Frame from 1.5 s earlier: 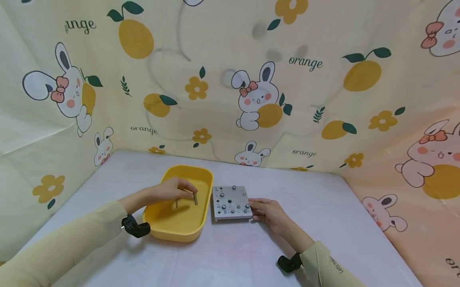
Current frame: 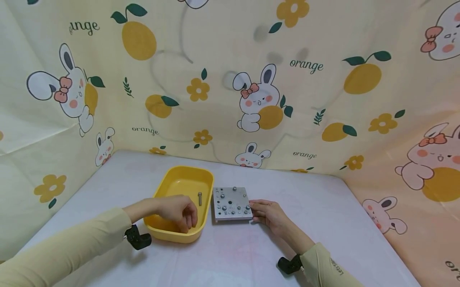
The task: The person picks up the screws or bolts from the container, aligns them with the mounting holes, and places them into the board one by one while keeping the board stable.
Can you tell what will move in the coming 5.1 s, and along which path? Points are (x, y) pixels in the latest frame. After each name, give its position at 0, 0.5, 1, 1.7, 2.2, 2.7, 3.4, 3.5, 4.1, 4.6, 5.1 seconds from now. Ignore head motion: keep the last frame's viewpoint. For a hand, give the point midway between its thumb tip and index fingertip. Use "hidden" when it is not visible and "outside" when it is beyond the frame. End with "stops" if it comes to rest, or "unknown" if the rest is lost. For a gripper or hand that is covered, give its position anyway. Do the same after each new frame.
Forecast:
small thin silver screw: hidden hidden hidden (188, 210) (217, 199) (220, 210) stops
left hand: (196, 228) (192, 229) (191, 229) (195, 206) (219, 197) (225, 206) (228, 208) (227, 200) (205, 189) (211, 197) (211, 199)

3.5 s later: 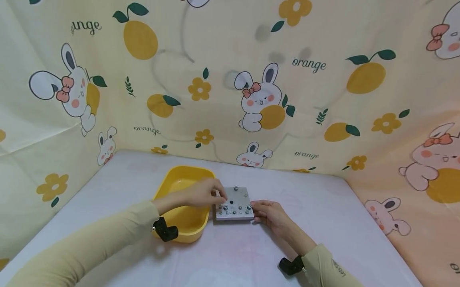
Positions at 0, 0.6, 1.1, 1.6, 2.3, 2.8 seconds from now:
large silver bolt: (202, 199) (202, 199) (207, 197) (206, 198) (207, 180) (231, 190)
left hand: (228, 200) (207, 188) (212, 197) (212, 198) (214, 174) (236, 181)

